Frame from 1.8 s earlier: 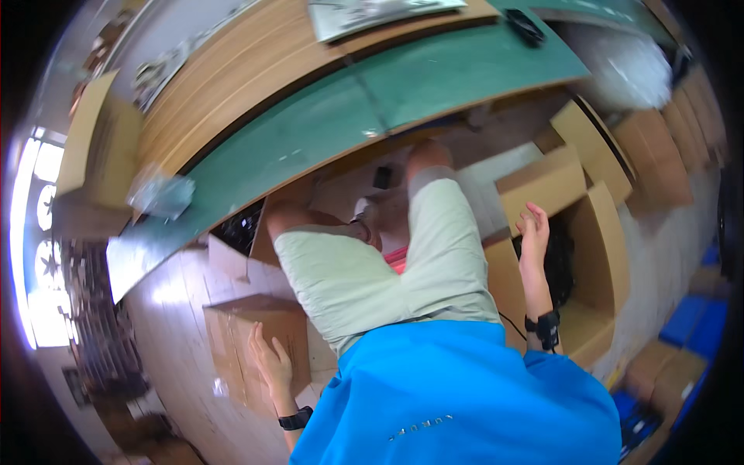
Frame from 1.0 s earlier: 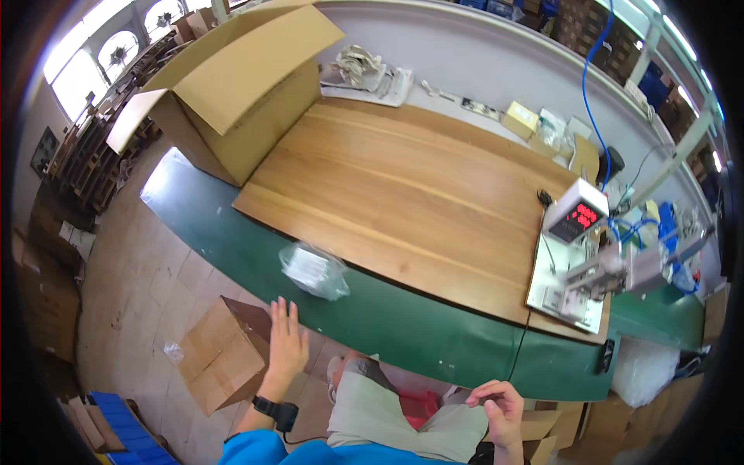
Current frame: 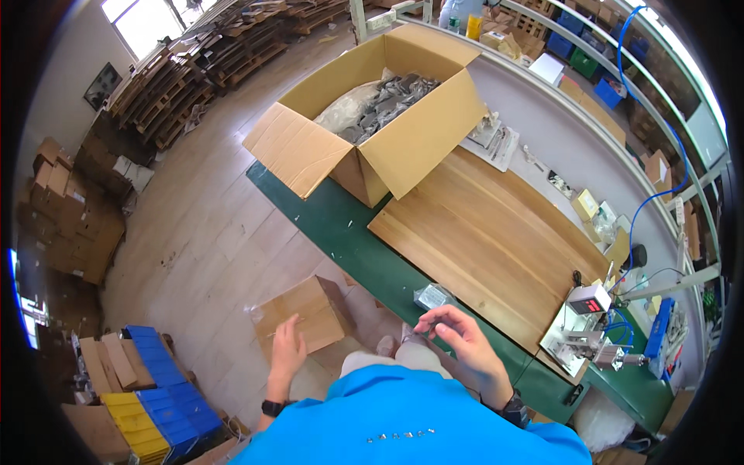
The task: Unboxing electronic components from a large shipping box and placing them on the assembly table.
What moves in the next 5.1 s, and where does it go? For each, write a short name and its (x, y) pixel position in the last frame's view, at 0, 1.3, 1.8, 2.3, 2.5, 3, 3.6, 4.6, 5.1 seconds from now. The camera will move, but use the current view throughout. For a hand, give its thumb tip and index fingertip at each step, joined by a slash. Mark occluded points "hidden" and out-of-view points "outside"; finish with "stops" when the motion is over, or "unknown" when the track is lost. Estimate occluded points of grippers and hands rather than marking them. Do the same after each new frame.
black oval plastic parts, bagged set: hidden (411, 133) (410, 133) (415, 135) (408, 126) (389, 76) (401, 83) (422, 215) (460, 229)
black oval plastic parts, bagged set: hidden hidden hidden hidden hidden (403, 104) (423, 106) (462, 243) (483, 251)
black oval plastic parts, bagged set: hidden hidden hidden hidden hidden hidden hidden (471, 238) (496, 244)
empty clear plastic bag: hidden hidden hidden hidden hidden hidden (379, 116) (278, 188) (311, 215)
left hand: (301, 337)/(297, 317) (396, 135)/(390, 117) (402, 120)/(399, 120) (400, 143)/(407, 122) (390, 128)/(403, 114) (376, 87)/(391, 77) (392, 95)/(407, 87) (418, 224)/(425, 209) (445, 232)/(452, 219)
right hand: (439, 327)/(426, 319) (420, 211)/(413, 206) (375, 147)/(376, 143) (355, 142)/(356, 135) (358, 140)/(357, 135) (384, 124)/(408, 116) (424, 106)/(445, 106) (470, 246)/(473, 247) (481, 259)/(487, 263)

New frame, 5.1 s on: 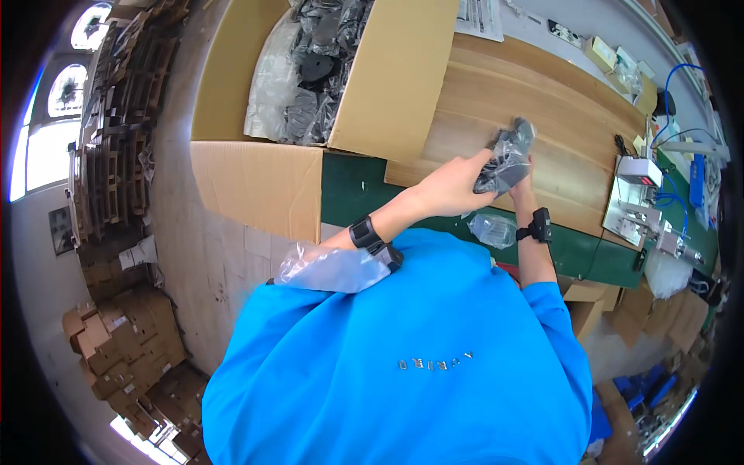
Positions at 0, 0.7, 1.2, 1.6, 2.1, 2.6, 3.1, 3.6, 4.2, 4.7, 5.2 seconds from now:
black oval plastic parts, bagged set: (502, 172) (476, 204) (453, 161) (467, 152) (468, 145) stops
black oval plastic parts, bagged set: (511, 142) (502, 148) (502, 148) (497, 148) (511, 151) (515, 160) stops
empty clear plastic bag: (331, 267) (363, 221) (524, 200) (496, 183) (511, 176) (513, 170) (516, 162) (519, 152) hidden hidden hidden
crumpled wad of clear plastic bags: hidden hidden hidden hidden (455, 175) (450, 184) (430, 199) (397, 203) (279, 176) (246, 91) (269, 88)
left hand: (493, 197)/(489, 168) (463, 217)/(472, 191) (464, 169)/(449, 158) (451, 164)/(453, 169) (460, 178)/(461, 169) (459, 187)/(461, 186) (444, 199)/(444, 205) (420, 203)/(414, 188) (299, 177)/(265, 164) (227, 87)/(227, 85) (268, 92)/(261, 72)
right hand: (513, 151)/(518, 148) (385, 243)/(380, 227) (532, 184)/(534, 173) (497, 159)/(494, 167) (522, 152)/(524, 157) (518, 141)/(525, 141) (514, 137)/(517, 141) (530, 136)/(538, 121) (298, 194)/(290, 160) (327, 185)/(315, 176) (361, 186)/(349, 180)

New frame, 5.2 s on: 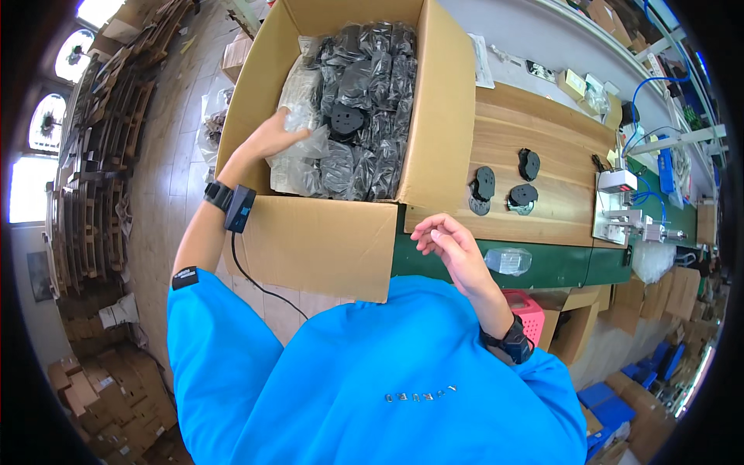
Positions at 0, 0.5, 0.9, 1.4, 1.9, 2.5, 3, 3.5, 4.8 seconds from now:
crumpled wad of clear plastic bags: (302, 130) (299, 114) (303, 122) (306, 124) (282, 119) (334, 150) (360, 109) (413, 235) (320, 132)
clear bag of black parts: hidden hidden (335, 170) (342, 168) (349, 148) (366, 116) (491, 117) (496, 172) hidden
left hand: (305, 133)/(292, 111) (288, 127)/(291, 122) (294, 122)/(305, 116) (296, 146)/(293, 114) (279, 123)/(283, 114) (339, 169)/(328, 146) (365, 126)/(360, 109) (431, 243)/(443, 215) (329, 146)/(308, 140)
right hand: (433, 233)/(420, 228) (436, 229)/(424, 225) (380, 162)/(372, 156) (339, 181)/(310, 167) (344, 189)/(314, 176) (356, 102)/(357, 98) (520, 104)/(516, 103) (512, 159)/(505, 157) (538, 147)/(541, 145)

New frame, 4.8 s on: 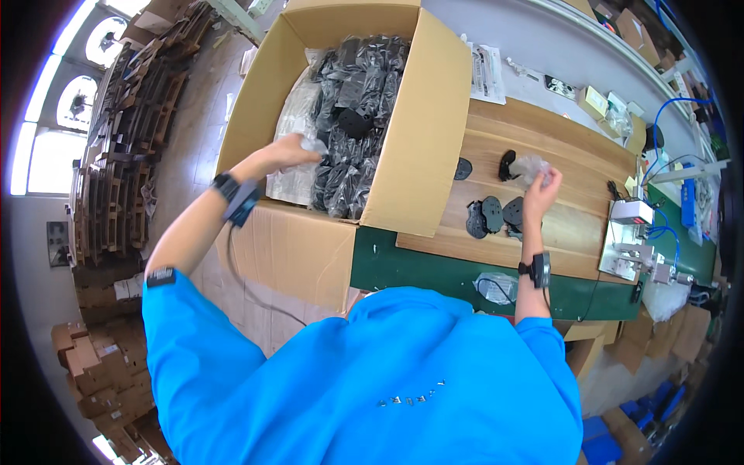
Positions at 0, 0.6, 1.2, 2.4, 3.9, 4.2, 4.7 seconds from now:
crumpled wad of clear plastic bags: (313, 145) (338, 169) (279, 122) (499, 221) (470, 208) (469, 219) (467, 241)
clear bag of black parts: (525, 169) (517, 259) (463, 260) (513, 254) hidden hidden hidden
bunch of bagged black parts: (334, 186) (346, 189) (294, 146) (519, 213) (527, 183) (515, 179) (531, 202)
left hand: (318, 160)/(304, 152) (348, 180)/(326, 178) (291, 135)/(290, 122) (519, 224)/(512, 211) (476, 200)/(478, 197) (476, 198)/(475, 207) (472, 224)/(470, 222)
right hand: (540, 172)/(544, 169) (536, 263)/(542, 255) (490, 242)/(480, 231) (530, 222)/(512, 223) (546, 203)/(551, 197) (510, 201)/(517, 192) (550, 193)/(553, 193)

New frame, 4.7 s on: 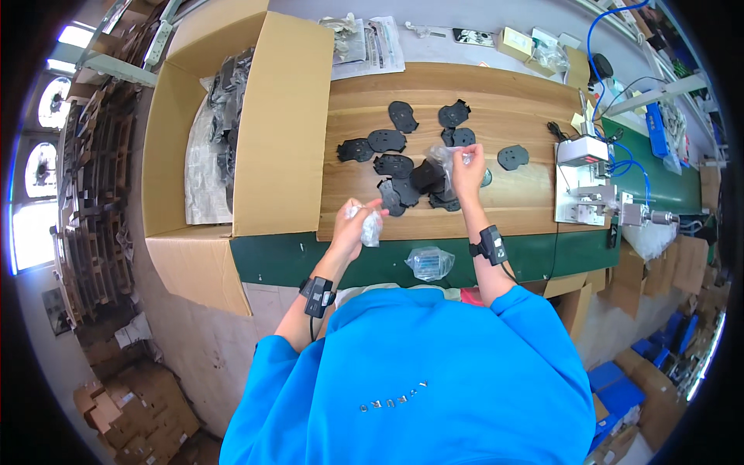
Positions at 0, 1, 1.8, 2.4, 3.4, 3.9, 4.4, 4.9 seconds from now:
crumpled wad of clear plastic bags: (367, 224) (238, 292) (211, 121) (230, 117) (156, 137) (228, 164) (155, 147) (193, 150)
clear bag of black parts: hidden hidden (227, 114) (246, 106) (193, 140) (275, 134) (414, 161) (418, 144)
left hand: (369, 206)/(367, 203) (244, 280)/(228, 289) (227, 126)/(216, 120) (242, 127)/(226, 114) (173, 143)/(172, 132) (252, 182)/(248, 162) (176, 149)/(175, 145) (202, 160)/(201, 152)
right hand: (461, 151)/(465, 150) (268, 267)/(239, 255) (308, 277)/(286, 260) (292, 263)/(275, 258) (234, 215)/(242, 193) (281, 154)/(300, 124) (437, 155)/(433, 160) (439, 130)/(439, 135)

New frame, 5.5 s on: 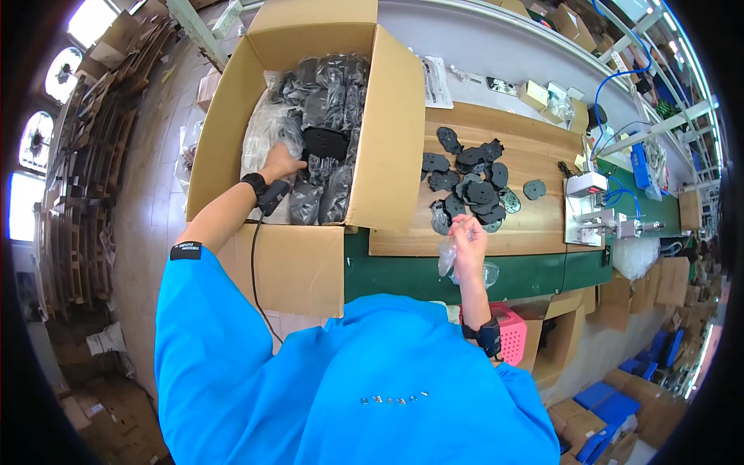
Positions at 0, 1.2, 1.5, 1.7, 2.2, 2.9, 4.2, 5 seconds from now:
crumpled wad of clear plastic bags: (287, 146) (418, 200) (284, 118) (287, 132) (303, 169) (274, 98) (313, 149) (317, 144)
clear bag of black parts: (292, 134) (458, 185) (479, 184) (474, 187) (481, 192) hidden hidden hidden
clear bag of black parts: (306, 203) (306, 203) (306, 203) (306, 203) (304, 206) (338, 146) (486, 193) (465, 233)
left hand: (304, 165)/(279, 148) (438, 212)/(433, 190) (319, 138)/(318, 133) (298, 156)/(294, 150) (316, 196)/(297, 173) (315, 128)/(309, 108) (330, 168)/(310, 148) (329, 169)/(296, 140)
right hand: (455, 224)/(463, 235) (472, 197)/(459, 186) (489, 185)/(477, 192) (491, 187)/(487, 201) (497, 172)/(499, 182) (459, 188)/(458, 160) (503, 177)/(493, 181) (481, 214)/(469, 219)

